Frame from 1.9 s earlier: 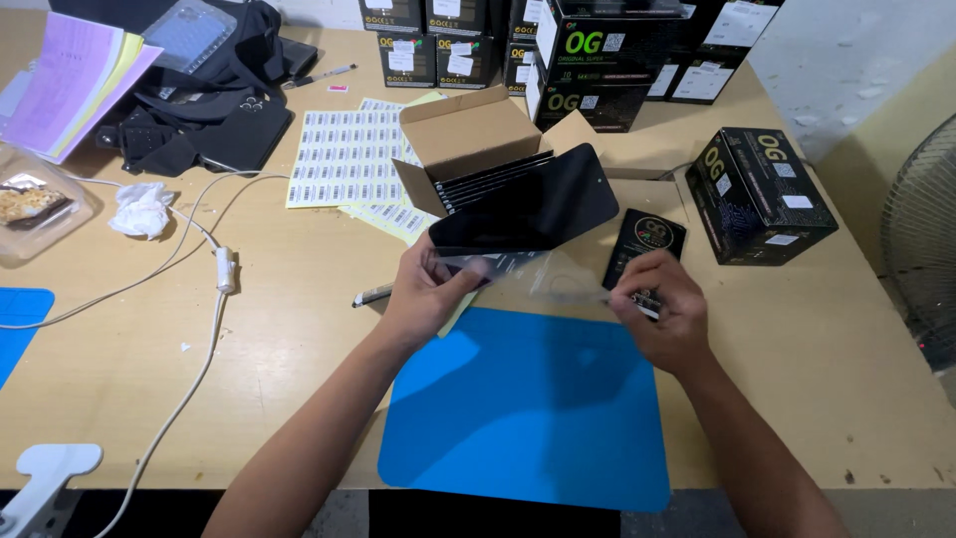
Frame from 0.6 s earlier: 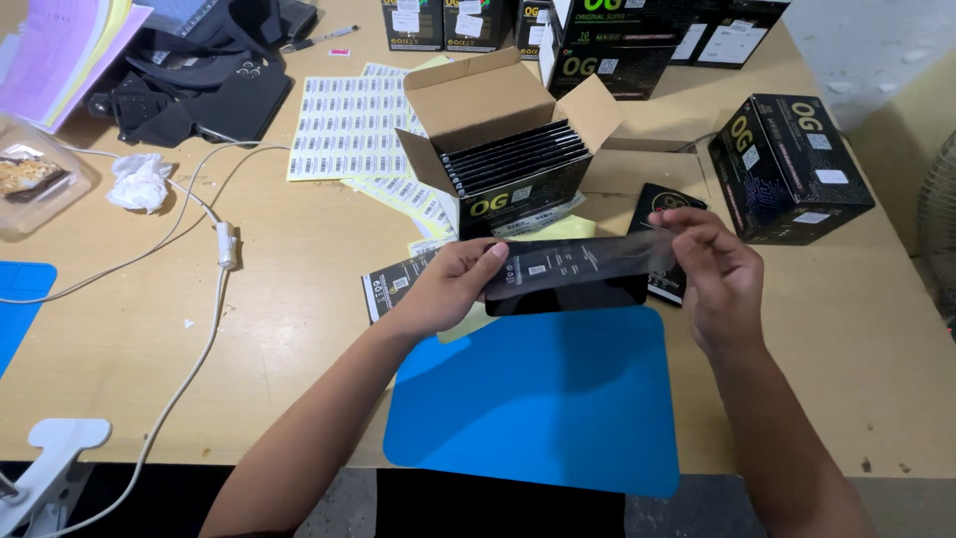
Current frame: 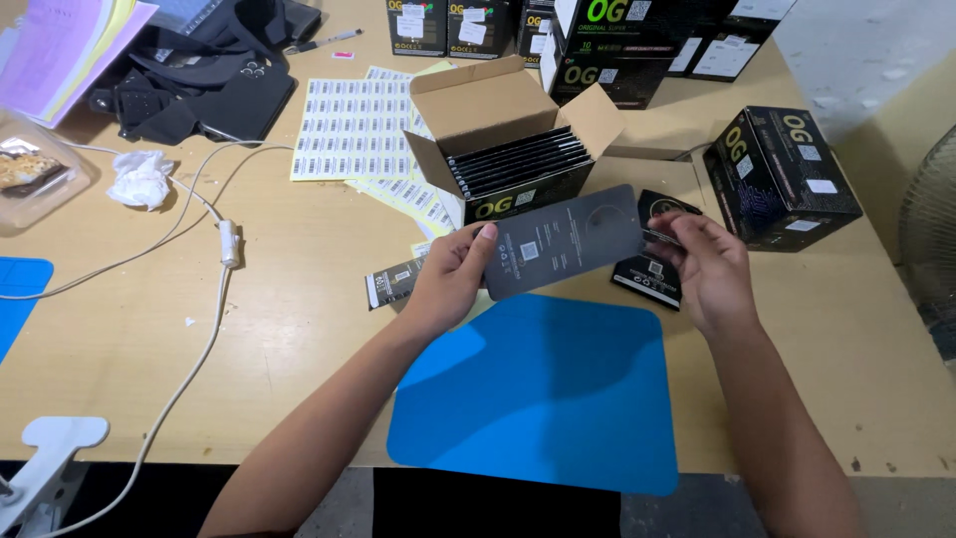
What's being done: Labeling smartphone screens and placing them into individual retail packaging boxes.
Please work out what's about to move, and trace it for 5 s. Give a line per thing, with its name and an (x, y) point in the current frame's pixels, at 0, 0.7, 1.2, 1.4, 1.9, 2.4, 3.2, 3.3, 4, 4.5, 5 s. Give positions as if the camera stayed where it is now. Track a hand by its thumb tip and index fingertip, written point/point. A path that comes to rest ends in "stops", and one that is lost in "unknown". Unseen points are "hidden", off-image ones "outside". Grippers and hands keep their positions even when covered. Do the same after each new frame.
phone screen with orange flex cable: (565, 242) (569, 240) (572, 235) (573, 238) (575, 255) (606, 278) (582, 270) (575, 259) (531, 217) (531, 237) (530, 243)
mostly used yellow barcode label sheet: (500, 269) (500, 269) (500, 269) (500, 269) (500, 269) (500, 269) (500, 269) (500, 269) (523, 303) (552, 310) (557, 315)
left hand: (491, 225)/(521, 233) (520, 253)/(541, 227) (516, 260)/(531, 230) (515, 261)/(533, 234) (492, 236)/(526, 254) (533, 277)/(558, 304) (536, 289)/(556, 315) (528, 282)/(546, 308) (484, 238)/(511, 250) (500, 246)/(509, 274) (502, 249)/(516, 274)
right hand: (680, 223)/(666, 225) (550, 324)/(545, 275) (601, 279)/(607, 228) (621, 263)/(628, 211) (645, 253)/(654, 209) (682, 266)/(688, 265) (654, 268)/(599, 248) (631, 309)/(592, 276) (597, 315)/(583, 316) (630, 287)/(613, 293) (575, 295)/(587, 269)

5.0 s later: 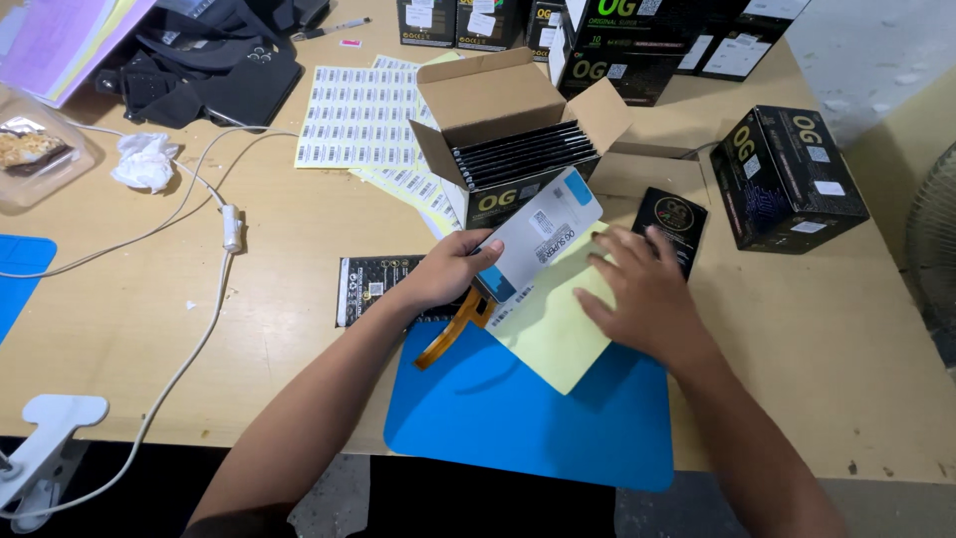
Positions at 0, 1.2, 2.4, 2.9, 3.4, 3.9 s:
phone screen with orange flex cable: (535, 235) (535, 233) (551, 229) (553, 246) (568, 271) (573, 274)
mostly used yellow barcode label sheet: (560, 306) (571, 303) (579, 305) (588, 304) stops
small white barcode sticker: hidden hidden (554, 317) (588, 255) stops
left hand: (507, 241)/(520, 266) (509, 242)/(507, 272) (528, 257)/(538, 261) (541, 290)/(543, 268) (551, 315)/(545, 303) (547, 320)/(543, 307)
right hand: (578, 289)/(591, 264) (546, 300)/(558, 273) (568, 321)/(566, 312) (599, 266)/(610, 263) (586, 261)/(596, 260) (586, 255)/(609, 254)

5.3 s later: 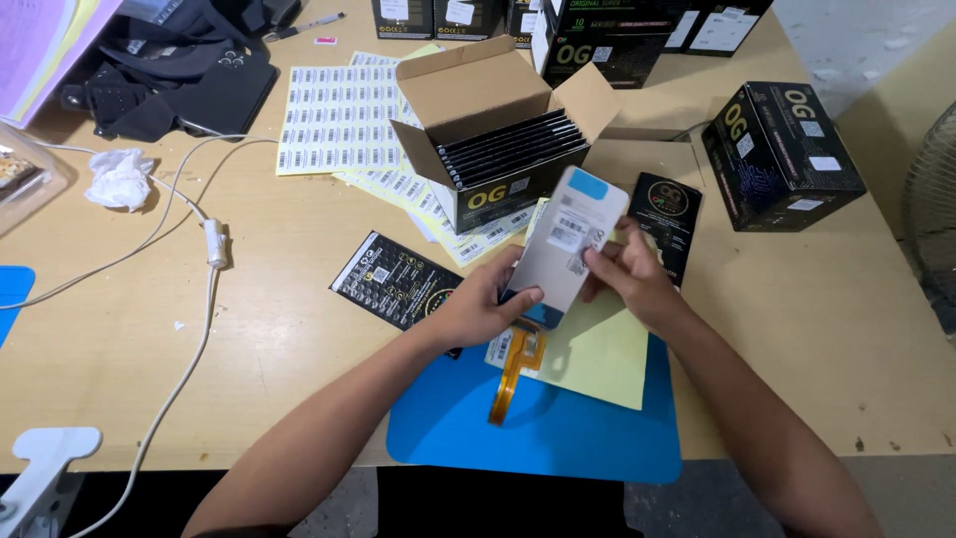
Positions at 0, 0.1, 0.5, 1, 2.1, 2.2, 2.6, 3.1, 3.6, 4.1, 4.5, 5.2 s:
phone screen with orange flex cable: (565, 247) (556, 235) (575, 219) (580, 216) (584, 212) (584, 213) (578, 215) (575, 229) (586, 257) (578, 264) (577, 266) (598, 257)
black OG retail sleeve: (405, 287) (405, 287) (405, 287) (405, 287) (405, 287) (405, 287) (405, 287) (405, 287) (405, 287) (410, 289) (395, 287) (472, 305)
small white barcode sticker: (571, 226) (564, 213) (584, 195) (590, 192) (594, 188) (594, 188) (590, 192) (590, 209) (604, 234) (594, 240) (592, 243) (611, 235)
left hand: (543, 292)/(546, 265) (538, 281)/(539, 254) (548, 313)/(557, 276) (548, 304)/(558, 284) (550, 305)/(566, 277) (553, 304)/(569, 275) (523, 304)/(559, 282) (539, 289)/(541, 298) (517, 257)/(530, 266) (427, 352)/(452, 270) (445, 349)/(456, 262) (527, 344)/(511, 270)
right hand: (588, 257)/(598, 224) (568, 278)/(563, 258) (584, 265)/(576, 249) (587, 261)/(578, 247) (592, 258)/(584, 236) (592, 258)/(585, 237) (587, 257)/(580, 240) (585, 262)/(583, 232) (588, 257)/(649, 210) (576, 266)/(631, 220) (572, 270)/(627, 219) (581, 256)/(647, 213)

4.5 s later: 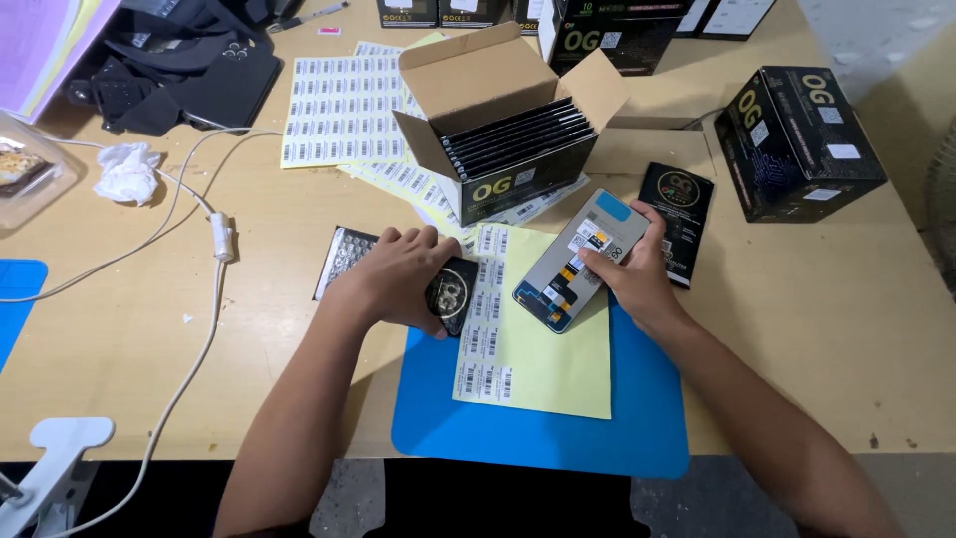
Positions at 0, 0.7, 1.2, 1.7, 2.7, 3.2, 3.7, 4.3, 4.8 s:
phone screen with orange flex cable: (581, 260) (603, 250) (626, 228) (623, 228) hidden hidden hidden hidden hidden
black OG retail sleeve: (396, 281) (475, 299) (491, 289) (489, 286) (485, 281) (516, 175) (560, 120) hidden hidden
mostly used yellow barcode label sheet: (535, 321) (535, 321) (535, 321) (535, 321) (535, 321) (535, 321) (535, 321) (573, 360) (484, 382)
small white barcode sticker: (596, 236) (616, 228) (651, 213) (650, 212) hidden hidden hidden hidden hidden
left hand: (447, 343)/(459, 256) (529, 338)/(513, 264) (550, 322)/(513, 240) (555, 317)/(506, 226) (550, 316)/(510, 212) (468, 202)/(466, 166) (512, 135)/(538, 77) (555, 237)/(546, 176) (523, 327)/(524, 272)
right hand: (576, 263)/(633, 212) (585, 249)/(653, 205) (624, 225)/(708, 203) (619, 228)/(702, 206) (556, 283)/(551, 248) (546, 306)/(539, 273) (552, 322)/(543, 300) (560, 308)/(552, 293) (648, 219)/(710, 204)

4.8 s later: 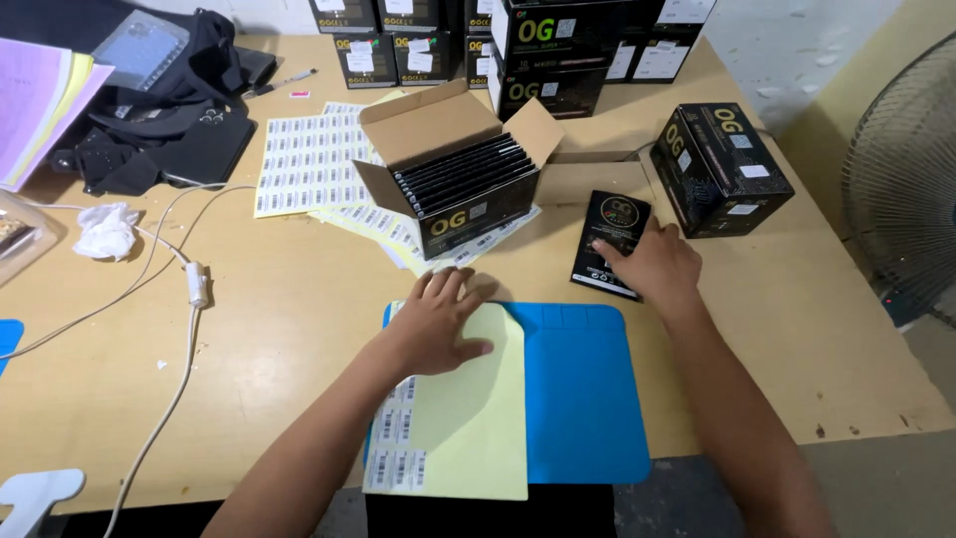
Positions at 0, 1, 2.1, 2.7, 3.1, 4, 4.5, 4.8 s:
black OG retail sleeve: (612, 244) (597, 228) (593, 233) (603, 230) (542, 266) (493, 297) (489, 299) (480, 288)
mostly used yellow barcode label sheet: (448, 396) (468, 336) (458, 325) (442, 304) (438, 313) stops
left hand: (491, 349)/(489, 297) (499, 313)/(481, 270) (482, 301)/(423, 265) (489, 282)/(470, 261) (507, 306)/(482, 248) (518, 330)/(494, 248) (514, 333)/(504, 249) (513, 323)/(482, 251)
right hand: (598, 241)/(653, 225) (590, 233)/(609, 200) (582, 242)/(604, 207) (619, 233)/(631, 200) (543, 295)/(570, 251) (596, 263)/(558, 278) (558, 281)/(538, 288) (674, 200)/(646, 227)

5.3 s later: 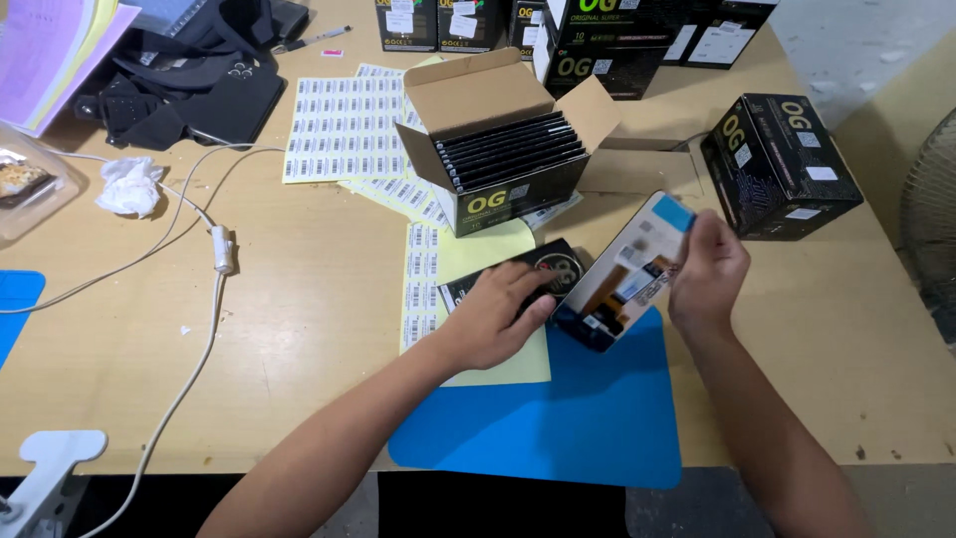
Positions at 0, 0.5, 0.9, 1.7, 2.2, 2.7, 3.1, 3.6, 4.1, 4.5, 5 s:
black OG retail sleeve: (512, 284) (523, 357) stops
phone screen with orange flex cable: (627, 272) (567, 226) (595, 206) (582, 214) (602, 207) (686, 162) (661, 169) (661, 167) (638, 179) (608, 197) (605, 201)
left hand: (552, 297)/(561, 278) (531, 267)/(544, 260) (570, 299)/(585, 288) (550, 296)/(564, 305) (563, 303)/(564, 285) (567, 318)/(572, 279) (581, 369)/(592, 353) (583, 380)/(592, 355) (563, 334)/(552, 281) (568, 323)/(574, 321) (568, 327)/(558, 334)
right hand: (714, 209)/(679, 252) (575, 288)/(563, 280) (602, 271)/(586, 261) (600, 267)/(583, 258) (599, 280)/(592, 270) (680, 222)/(669, 205) (669, 222)/(654, 207) (669, 226)/(653, 211) (637, 244)/(624, 229) (615, 263)/(603, 251) (612, 266)/(599, 257)

